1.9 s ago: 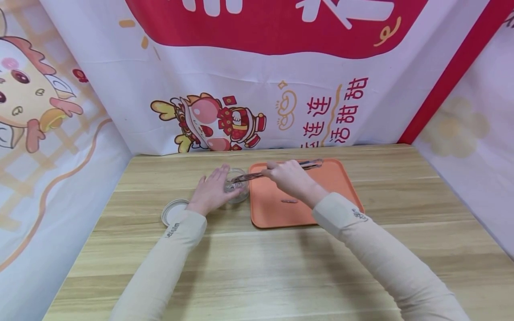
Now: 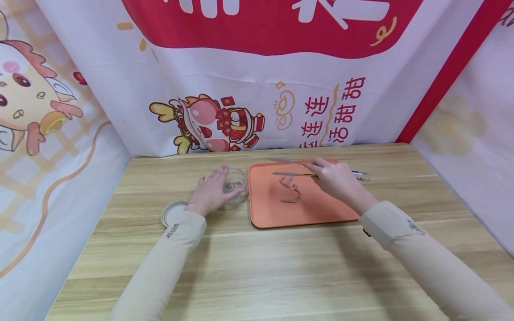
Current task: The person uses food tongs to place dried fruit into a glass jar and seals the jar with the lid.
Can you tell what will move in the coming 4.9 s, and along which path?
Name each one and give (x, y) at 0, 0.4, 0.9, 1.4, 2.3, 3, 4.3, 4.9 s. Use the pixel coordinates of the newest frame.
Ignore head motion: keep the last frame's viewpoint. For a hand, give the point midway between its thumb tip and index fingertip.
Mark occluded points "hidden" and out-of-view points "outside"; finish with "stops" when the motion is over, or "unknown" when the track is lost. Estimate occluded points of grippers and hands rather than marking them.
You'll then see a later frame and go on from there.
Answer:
metal food tongs: (320, 171) (329, 184) (340, 193) (345, 191) (344, 196) (339, 196) (338, 178) (323, 167)
dried fruit strip: (288, 202) (288, 202) (288, 202) (288, 202) (288, 202) (288, 197) (302, 170) (284, 163)
right hand: (304, 170) (313, 185) (324, 194) (328, 191) (326, 199) (323, 198) (323, 180) (305, 167)

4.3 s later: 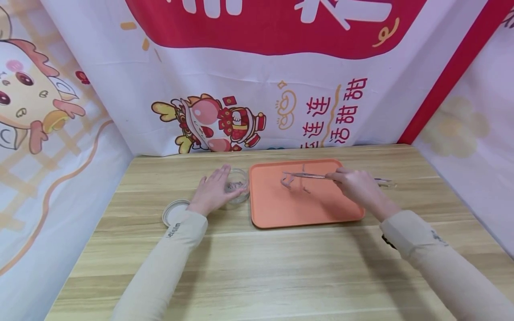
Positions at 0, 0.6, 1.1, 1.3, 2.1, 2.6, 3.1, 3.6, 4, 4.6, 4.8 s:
metal food tongs: (340, 178) (325, 168) (302, 166) (296, 168) (282, 172) (276, 173) (274, 173) (279, 171) (290, 168) (319, 169) (327, 172)
dried fruit strip: (304, 170) (286, 163) (265, 165) (259, 167) (247, 172) (242, 173) (241, 174) stops
right hand: (324, 180) (307, 168) (287, 166) (282, 169) (266, 176) (262, 178) (261, 176) (264, 172) (275, 170) (304, 168) (311, 172)

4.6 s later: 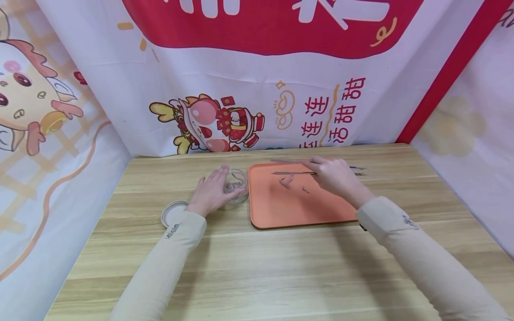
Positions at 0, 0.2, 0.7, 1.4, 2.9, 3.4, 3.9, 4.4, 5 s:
metal food tongs: (317, 169) (325, 172) (336, 182) (348, 192) (344, 192) (343, 192) (343, 192) (345, 189) (342, 176)
short dried fruit piece: (305, 190) (305, 190) (305, 190) (305, 190) (305, 190) (300, 186) (300, 186) (301, 183) (296, 167)
right hand: (302, 168) (310, 172) (322, 185) (331, 191) (328, 192) (326, 192) (327, 192) (328, 189) (323, 176)

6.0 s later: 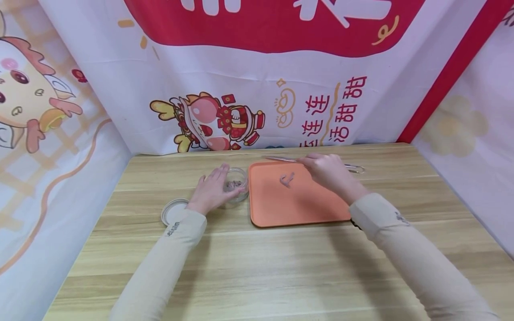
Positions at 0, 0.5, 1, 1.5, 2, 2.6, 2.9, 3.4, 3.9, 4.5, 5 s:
metal food tongs: (313, 163) (288, 168) (282, 175) (280, 175) (295, 165) (321, 170) (328, 175) (332, 182) (330, 183) (323, 181) (324, 181)
short dried fruit piece: (267, 158) (243, 168) (237, 177) hidden hidden hidden hidden hidden hidden hidden hidden
right hand: (296, 162) (274, 171) (266, 176) (264, 175) (280, 165) (307, 170) (313, 175) (316, 183) (313, 184) (307, 182) (308, 182)

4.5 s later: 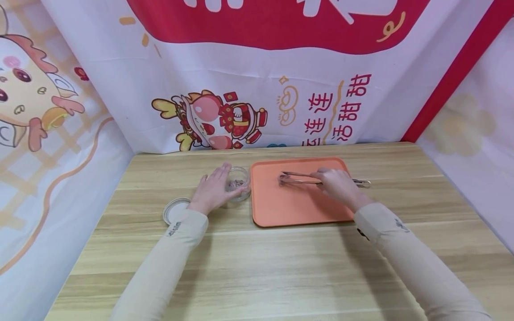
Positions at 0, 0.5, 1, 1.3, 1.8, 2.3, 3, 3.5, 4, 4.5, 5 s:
metal food tongs: (326, 180) (327, 181) (327, 180) (328, 180) (332, 177) (332, 169) (319, 163) (298, 166) (288, 170) (282, 172) (281, 173)
dried fruit strip: (286, 178) (284, 178) (285, 178) (285, 177) (289, 175) (288, 164) (271, 157) (251, 166) (243, 175) (238, 179) hidden
right hand: (310, 182) (310, 181) (312, 181) (312, 181) (315, 178) (315, 169) (301, 162) (284, 166) (273, 171) (267, 176) (265, 177)

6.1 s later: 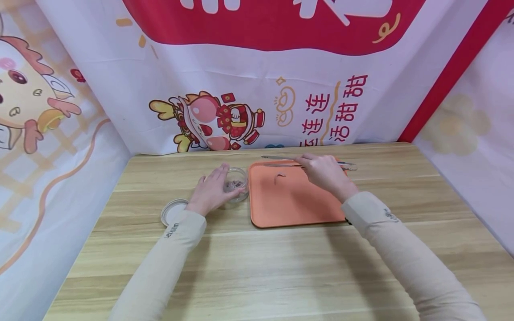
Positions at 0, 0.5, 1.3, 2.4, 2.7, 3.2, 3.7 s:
metal food tongs: (308, 163) (319, 166) (319, 175) (318, 174) (321, 170) (318, 164) (309, 160)
curved dried fruit strip: (277, 177) (277, 177) (277, 177) (275, 174) (277, 170) (271, 161) (260, 155)
right hand: (292, 163) (304, 166) (303, 175) (303, 174) (305, 169) (303, 163) (296, 158)

